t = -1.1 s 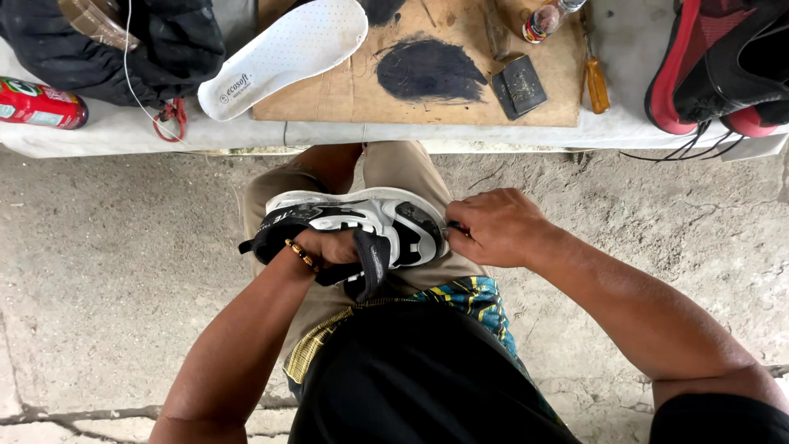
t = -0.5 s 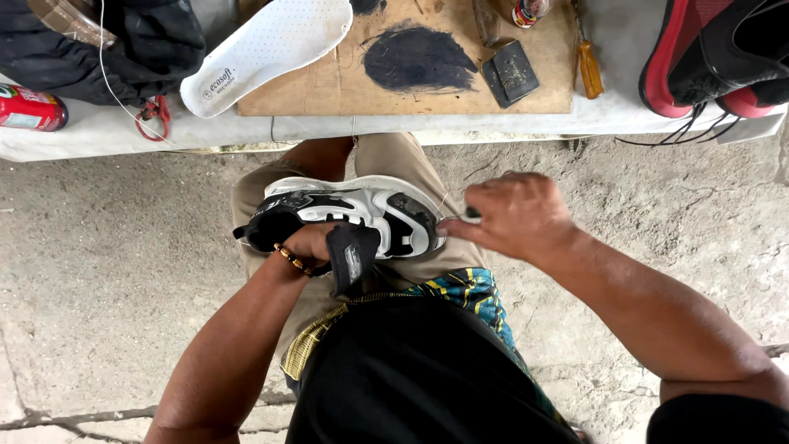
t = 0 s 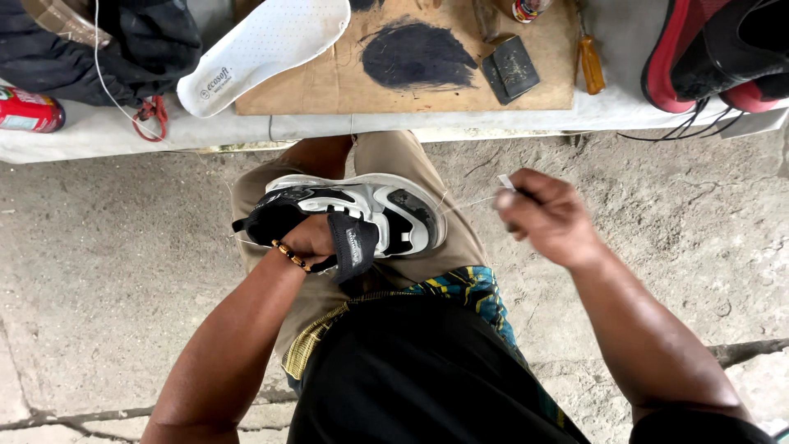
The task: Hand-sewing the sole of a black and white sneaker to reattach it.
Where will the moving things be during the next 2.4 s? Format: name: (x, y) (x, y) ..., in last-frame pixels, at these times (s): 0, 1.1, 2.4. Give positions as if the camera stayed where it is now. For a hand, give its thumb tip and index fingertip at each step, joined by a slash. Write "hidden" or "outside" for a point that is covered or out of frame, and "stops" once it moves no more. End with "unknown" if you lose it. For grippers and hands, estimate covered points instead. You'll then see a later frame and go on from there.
black-handled sewing awl: (515, 191) (464, 204) (478, 199)
white sewing thread: (471, 203) (445, 205) (466, 185)
left hand: (379, 226)/(388, 231) (269, 233)/(278, 233) (292, 233)/(289, 242)
right hand: (503, 198)/(499, 205) (462, 207)/(453, 197) (463, 207)/(447, 185)

